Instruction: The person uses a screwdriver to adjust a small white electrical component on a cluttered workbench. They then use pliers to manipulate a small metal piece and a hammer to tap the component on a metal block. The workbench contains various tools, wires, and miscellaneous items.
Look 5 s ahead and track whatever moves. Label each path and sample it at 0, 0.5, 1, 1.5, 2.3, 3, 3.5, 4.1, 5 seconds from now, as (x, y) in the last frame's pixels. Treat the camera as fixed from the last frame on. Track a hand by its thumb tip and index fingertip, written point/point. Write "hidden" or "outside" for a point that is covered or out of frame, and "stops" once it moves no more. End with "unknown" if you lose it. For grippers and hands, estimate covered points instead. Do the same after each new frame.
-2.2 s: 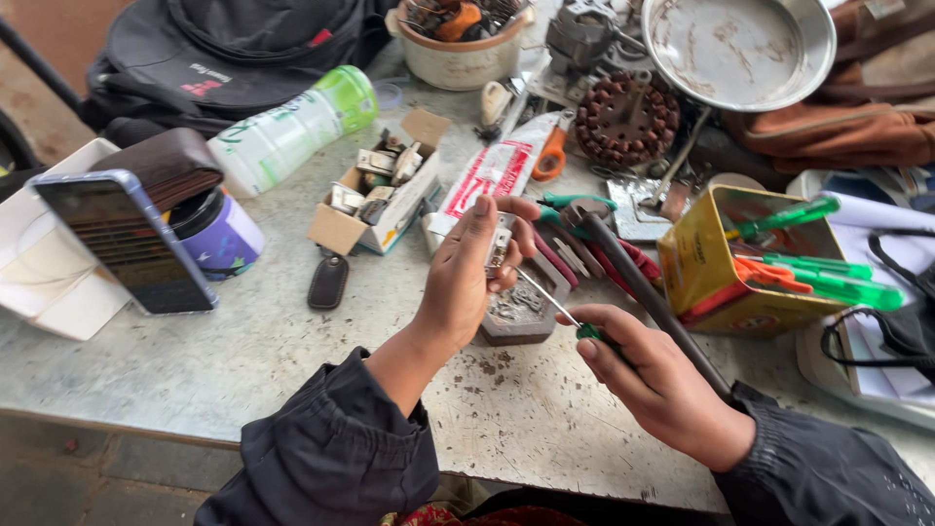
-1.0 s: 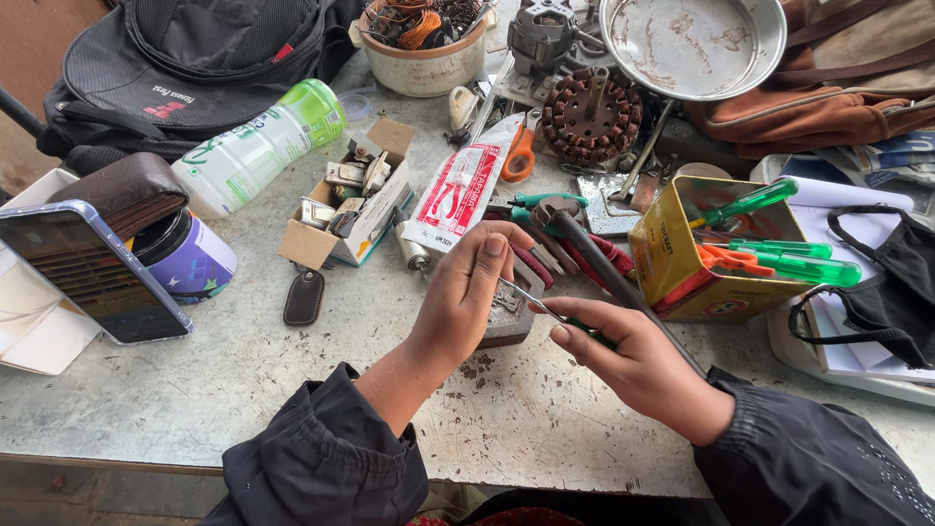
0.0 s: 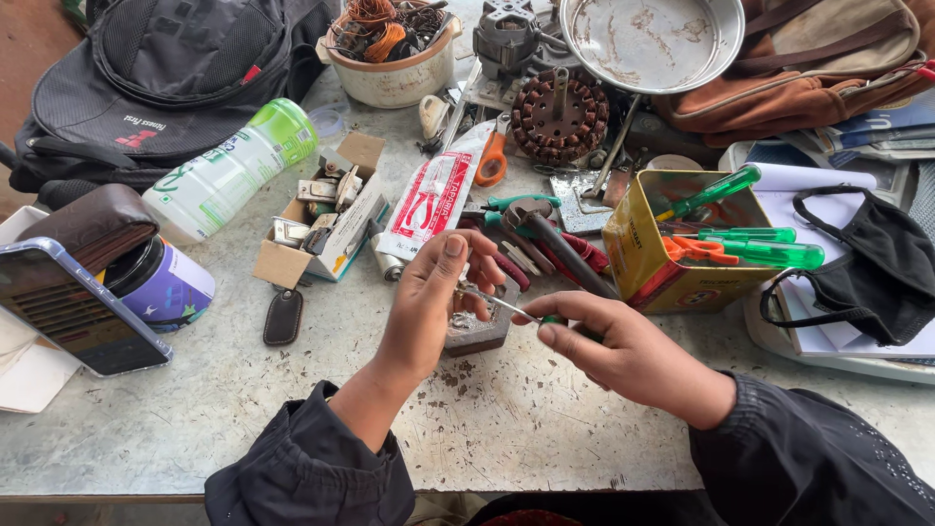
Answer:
small white electrical switch: (462, 283) (454, 278) (451, 301) (456, 300) (464, 299) (465, 292) (450, 288) (464, 298) (499, 278)
green-handled screwdriver: (544, 321) (540, 334) (537, 339) (527, 329) (516, 322) (535, 321) (554, 336) (543, 344) (550, 318)
left hand: (452, 241)/(489, 252) (435, 237)/(474, 249) (458, 246)/(471, 259) (462, 249)/(500, 264) (452, 250)/(493, 272) (449, 244)/(507, 252) (425, 230)/(503, 234) (445, 243)/(519, 254) (501, 291)/(524, 233)
right hand: (540, 334)/(519, 321) (553, 313)/(510, 338) (549, 323)/(514, 353) (539, 332)/(506, 341) (529, 356)/(513, 313) (544, 349)/(543, 321) (545, 352)/(547, 329) (536, 365)/(532, 337) (553, 333)/(544, 330)

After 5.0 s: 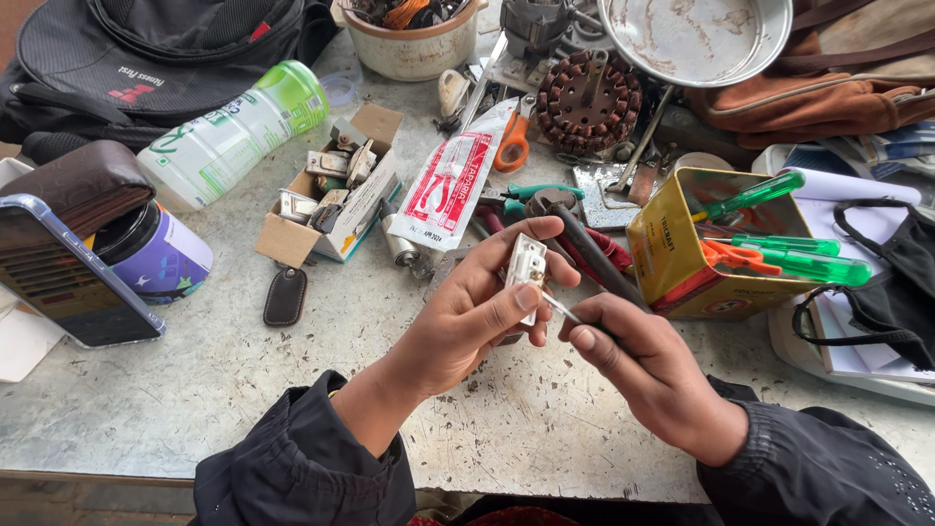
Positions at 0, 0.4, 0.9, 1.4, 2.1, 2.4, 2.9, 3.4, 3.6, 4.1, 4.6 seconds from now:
small white electrical switch: (526, 273) (525, 264) (480, 267) (489, 288) (472, 268) (477, 264) (460, 276) (478, 283) stops
green-handled screwdriver: (573, 317) (576, 306) (578, 321) (531, 388) stops
claw hammer with dark handle: (600, 263) (600, 263) (600, 263) (576, 257) (549, 331) (602, 311) outside (599, 417) (654, 412) (548, 368) (652, 351)
left hand: (529, 287)/(554, 226) (524, 283)/(540, 218) (489, 285)/(503, 254) (469, 301)/(474, 271) (448, 280)/(443, 269) (452, 273)/(446, 265) (440, 289)/(435, 280) (450, 287)/(442, 280) (455, 291)/(444, 288) stops
right hand: (576, 333)/(564, 329) (579, 318)/(584, 299) (584, 328)/(599, 310) (590, 297)/(599, 243) (570, 375)/(582, 293) (602, 349)/(626, 270) outside (610, 466)/(631, 381) (627, 451)/(717, 365) (551, 378)/(547, 308) (640, 401)/(708, 318)

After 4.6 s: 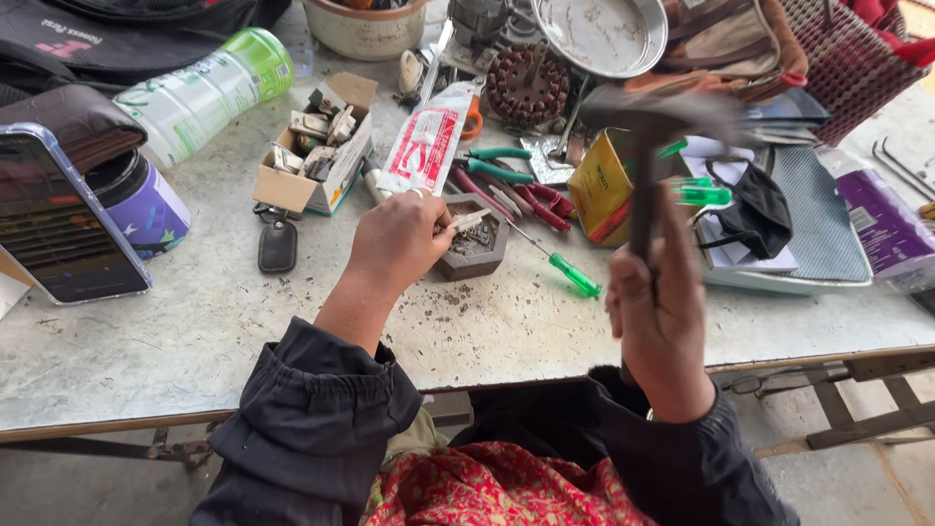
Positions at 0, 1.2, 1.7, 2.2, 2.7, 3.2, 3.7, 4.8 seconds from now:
small white electrical switch: (469, 221) (467, 227) (475, 228) (464, 231) (462, 224) (463, 219) (468, 219) (549, 313)
claw hammer with dark handle: (644, 205) (568, 228) (546, 262) (544, 255) (535, 272) (580, 230) (555, 238) (679, 346)
left hand: (453, 229)/(441, 227) (454, 234)/(444, 221) (466, 243)/(454, 215) (470, 235)/(453, 213) (459, 214)/(445, 210) (451, 230)/(446, 212) (451, 232)/(446, 221) (503, 296)/(471, 204)
right hand: (624, 263)/(667, 196) (563, 251)/(569, 221) (544, 297)/(556, 235) (538, 280)/(543, 215) (532, 303)/(538, 244) (566, 272)/(589, 206) (546, 272)/(544, 217) (666, 380)/(682, 332)

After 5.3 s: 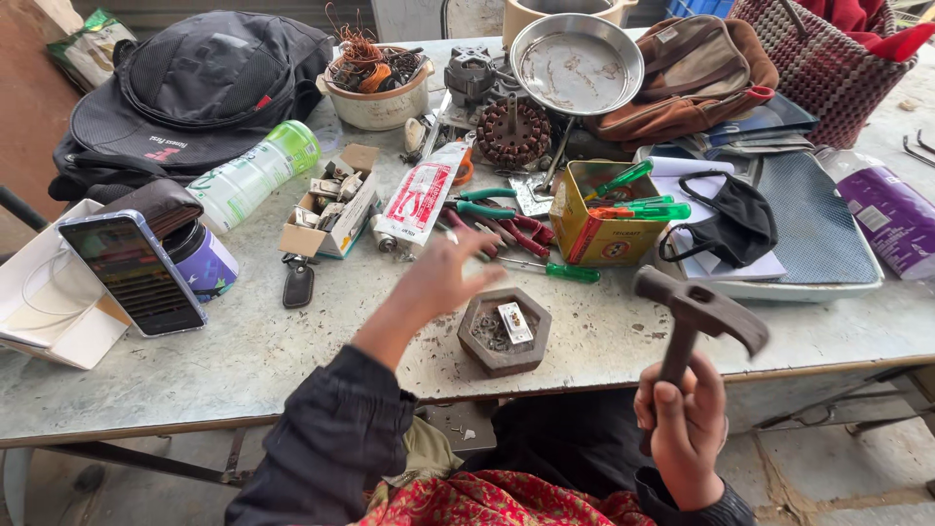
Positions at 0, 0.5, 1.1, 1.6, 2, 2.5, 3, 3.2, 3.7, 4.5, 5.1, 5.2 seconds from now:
claw hammer with dark handle: (676, 358) (639, 318) (636, 319) (636, 314) (635, 318) (624, 339) (643, 338) stops
teal-handled long-nose pliers: (472, 202) (502, 206) (439, 148) (404, 323) (411, 327) (387, 320) (463, 370) (483, 380) (444, 379) (442, 390) (451, 388) (452, 388)
left hand: (501, 276)/(494, 239) (502, 226)/(506, 182) (430, 152)/(404, 101) (383, 334)/(362, 304) (384, 336)/(380, 325) (346, 344)/(359, 329) (425, 391)/(456, 367) (450, 408)/(477, 374) (413, 428)/(423, 378) (403, 431)/(428, 403) (409, 443)/(445, 406) (416, 440)/(447, 399)
right hand: (664, 388)/(687, 347) (636, 344)/(643, 315) (629, 344)/(635, 314) (632, 341)/(635, 311) (629, 342)/(635, 310) (623, 356)/(625, 324) (589, 372)/(591, 345) (550, 354)/(538, 330) (521, 347)/(507, 319) (508, 351)/(499, 320) (507, 355)/(496, 328) (509, 354)/(497, 329)

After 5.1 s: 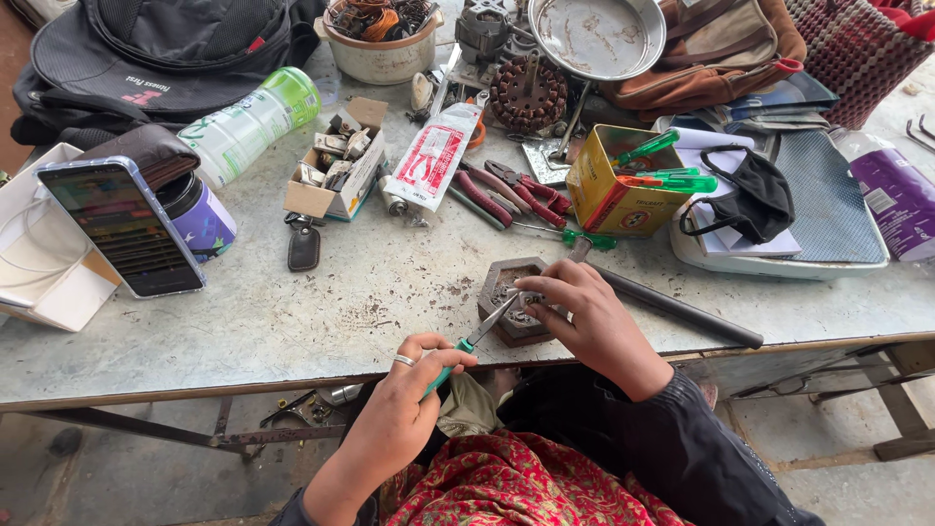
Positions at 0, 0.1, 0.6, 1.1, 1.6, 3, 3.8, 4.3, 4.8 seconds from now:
small white electrical switch: (530, 295) (531, 297) (539, 290) (547, 305) (571, 303) (545, 291) (507, 269) (523, 282) (524, 282)
claw hammer with dark handle: (657, 301) (657, 301) (657, 301) (657, 301) (657, 301) (657, 301) (650, 299) (624, 328) (608, 316)
teal-handled long-nose pliers: (467, 343) (469, 343) (496, 345) (521, 370) (539, 389) (480, 339) (434, 308) (447, 311) (445, 317)
left hand: (427, 396)/(466, 360) (435, 393)/(469, 353) (491, 388)/(483, 337) (516, 430)/(511, 356) (526, 453)/(533, 373) (475, 370)/(464, 319) (417, 332)/(416, 288) (418, 326)/(427, 285) (419, 326)/(427, 287)
right hand: (530, 311)/(519, 283) (532, 310)/(519, 284) (537, 302)/(529, 276) (550, 324)/(536, 288) (570, 322)/(567, 288) (547, 308)/(536, 279) (665, 320)/(675, 301) (634, 391)/(637, 345) (628, 390)/(626, 322)

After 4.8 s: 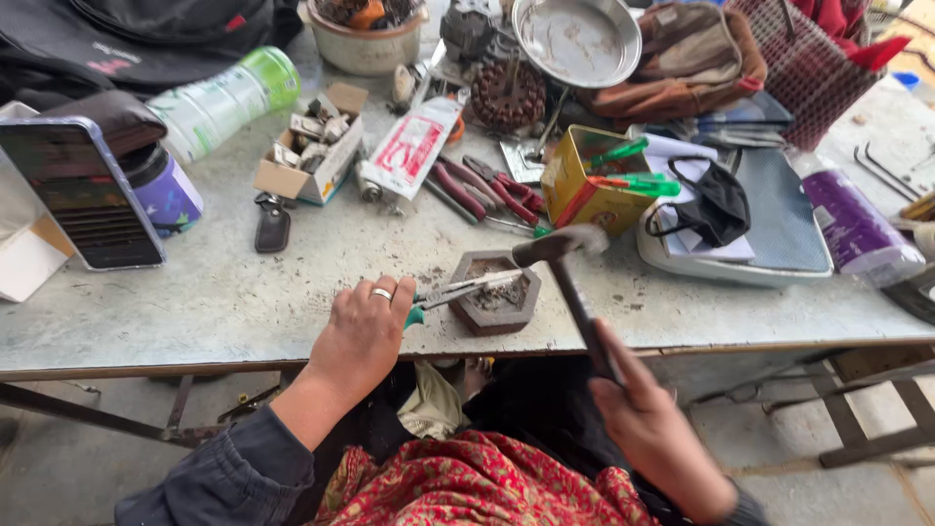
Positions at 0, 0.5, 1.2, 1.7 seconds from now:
claw hammer with dark handle: (580, 314) (598, 300) (862, 355) (574, 309)
right hand: (594, 387)/(597, 321) (635, 389)/(628, 353) (755, 389)/(734, 372) (577, 379)/(600, 320)

